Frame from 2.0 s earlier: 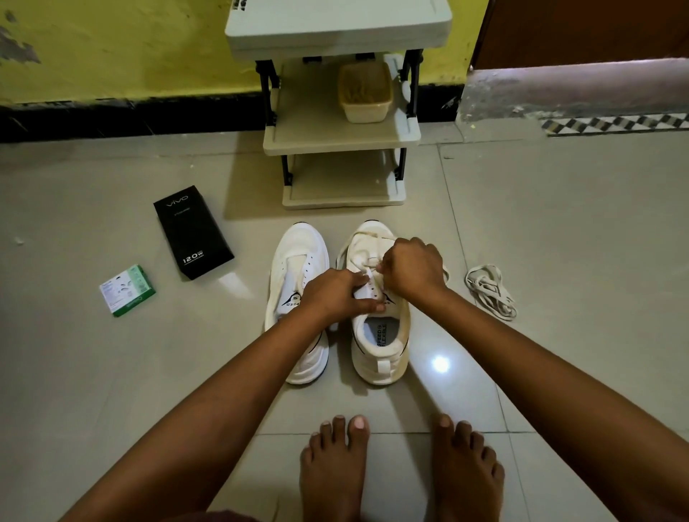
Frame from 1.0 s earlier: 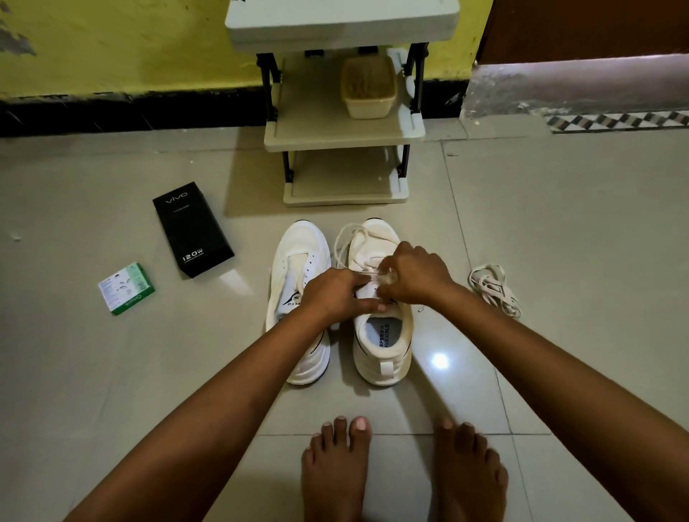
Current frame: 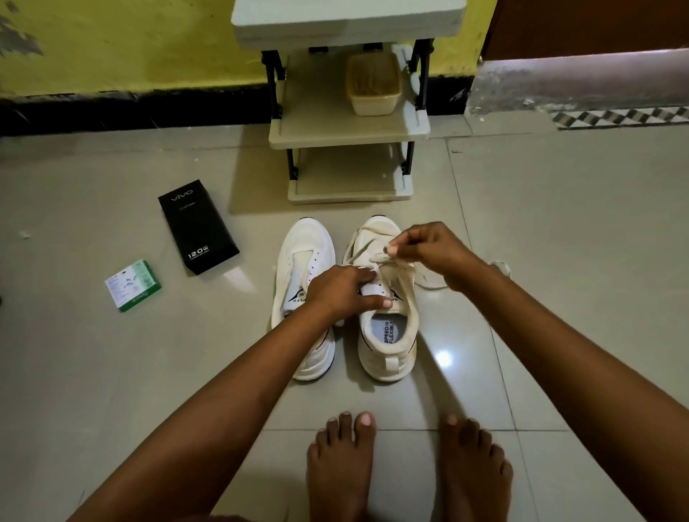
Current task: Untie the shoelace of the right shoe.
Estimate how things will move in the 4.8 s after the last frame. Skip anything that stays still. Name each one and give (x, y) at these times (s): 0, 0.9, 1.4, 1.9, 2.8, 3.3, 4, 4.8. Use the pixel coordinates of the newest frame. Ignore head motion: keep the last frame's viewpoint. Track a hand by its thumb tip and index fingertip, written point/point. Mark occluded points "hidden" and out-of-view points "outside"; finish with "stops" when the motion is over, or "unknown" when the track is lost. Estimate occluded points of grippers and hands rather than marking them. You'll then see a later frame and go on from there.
cream shoelace: (383, 255) (373, 258) (373, 229) (377, 261) (370, 258) (373, 256) (369, 258) (373, 247)
right hand: (387, 249)/(385, 247) (386, 277)/(385, 257) (373, 213)/(380, 217) (387, 270)/(390, 251) (378, 270)/(383, 256) (380, 254)/(388, 249) (383, 254)/(384, 247) (375, 243)/(381, 247)

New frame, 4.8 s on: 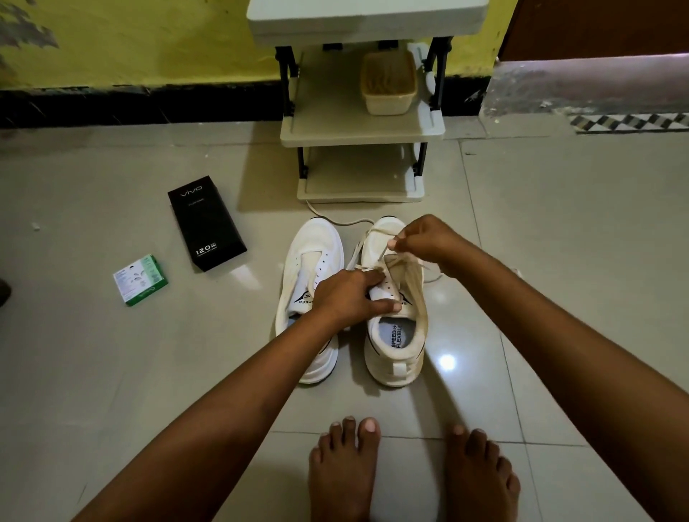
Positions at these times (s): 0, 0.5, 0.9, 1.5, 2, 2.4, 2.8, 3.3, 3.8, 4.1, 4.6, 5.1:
right hand: (385, 246)/(390, 250) (404, 251)/(402, 244) (388, 233)/(394, 238) (370, 235)/(379, 240) (396, 252)/(403, 254) (389, 252)/(394, 251) (394, 274)/(397, 256) (385, 248)/(388, 253) (399, 255)/(400, 244) (392, 243)/(398, 247) (388, 245)/(384, 245) (404, 251)/(399, 244)

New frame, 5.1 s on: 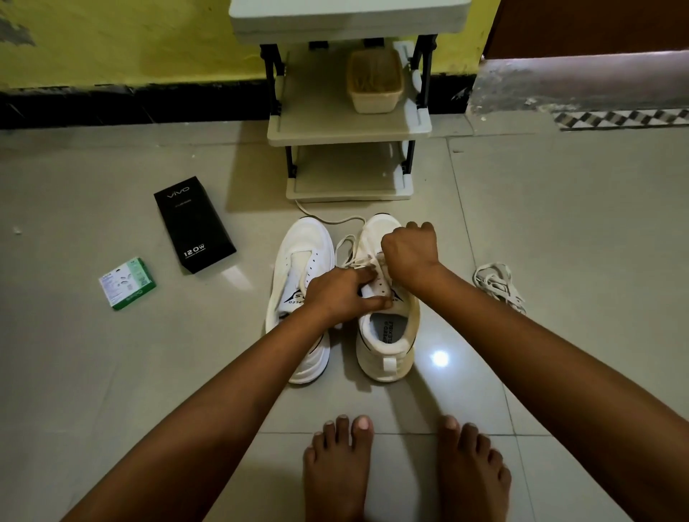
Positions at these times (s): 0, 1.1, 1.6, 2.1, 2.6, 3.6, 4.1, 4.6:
cream shoelace: (364, 256) (361, 249) (385, 258) (389, 257) (388, 256) (390, 257) (387, 251) (388, 247)
left hand: (392, 296)/(378, 263) (392, 299)/(377, 268) (384, 284)/(380, 261) (374, 267)/(380, 254) (382, 268)/(383, 260) (381, 258)/(379, 256) (372, 256)/(371, 255) (374, 272)/(376, 257)
right hand: (394, 248)/(390, 242) (372, 230)/(374, 238) (389, 282)/(390, 254) (371, 303)/(401, 253) (370, 300)/(399, 255) stops

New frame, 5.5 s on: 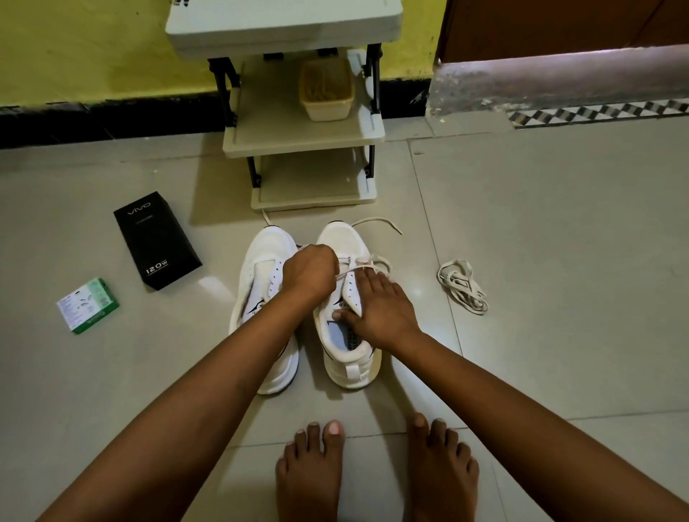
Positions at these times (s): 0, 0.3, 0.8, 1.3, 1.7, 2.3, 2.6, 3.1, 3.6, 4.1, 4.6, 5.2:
cream shoelace: (356, 265) (363, 267) (364, 266) (364, 269) (372, 248) (373, 246) (370, 258) (379, 255) (379, 246) stops
left hand: (328, 272)/(336, 266) (353, 275)/(357, 276) (335, 273)/(338, 270) (325, 281)/(334, 269) (359, 251)/(365, 249) (360, 248)/(364, 246) (326, 283)/(337, 262) (367, 259)/(373, 262) (334, 273)/(337, 259) (338, 266)/(338, 251) (333, 247)/(337, 247) (325, 260)/(326, 255)

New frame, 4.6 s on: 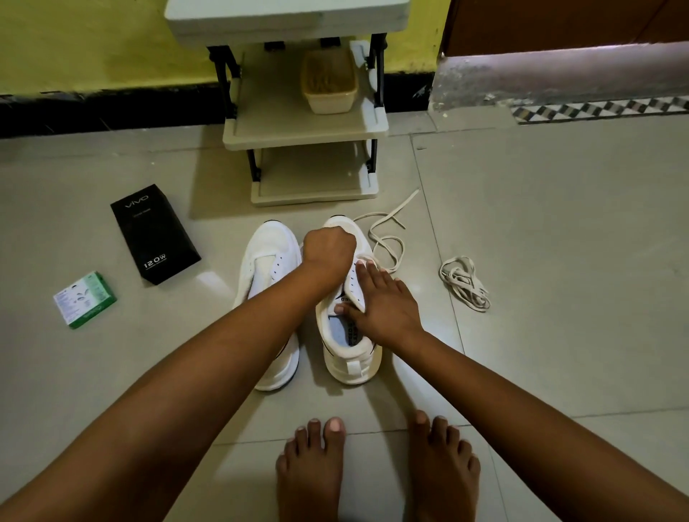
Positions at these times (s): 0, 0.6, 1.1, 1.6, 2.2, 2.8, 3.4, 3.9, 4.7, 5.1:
left hand: (335, 242)/(338, 242) (326, 255)/(328, 250) (333, 267)/(337, 250) (339, 261)/(337, 260) (330, 253)/(332, 252) (326, 258)/(330, 250) (332, 274)/(339, 254) (350, 261)/(345, 260) (350, 243)/(346, 245) (325, 257)/(334, 253)

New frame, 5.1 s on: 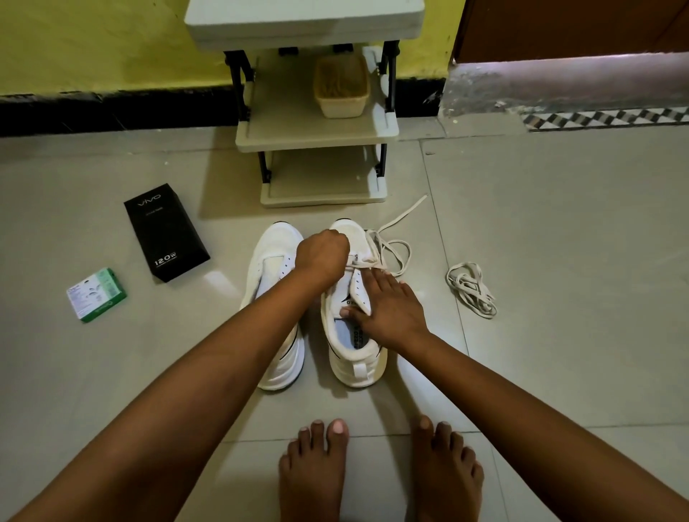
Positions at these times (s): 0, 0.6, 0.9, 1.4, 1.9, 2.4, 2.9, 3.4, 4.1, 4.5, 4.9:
cream shoelace: (382, 251) (384, 250) (386, 249) (386, 249) (385, 250) (386, 249) (384, 251) (383, 251) (384, 252) (383, 233) (384, 232)
left hand: (332, 259)/(342, 255) (337, 262)/(342, 260) (362, 258)/(367, 258) (336, 260)/(343, 256) (334, 271)/(347, 257) (346, 263)/(350, 259) (330, 263)/(324, 258) (324, 265)/(329, 259) (347, 261)/(350, 262) (358, 194)/(363, 190) (343, 289)/(342, 249)
right hand: (343, 303)/(364, 261) (341, 303)/(364, 262) (343, 303)/(366, 262) (343, 302)/(365, 261) (341, 304)/(361, 263) (345, 301)/(364, 262) (340, 303)/(361, 262) (340, 304)/(361, 263) (340, 304)/(360, 266) (342, 304)/(364, 263) (356, 271)/(363, 248)

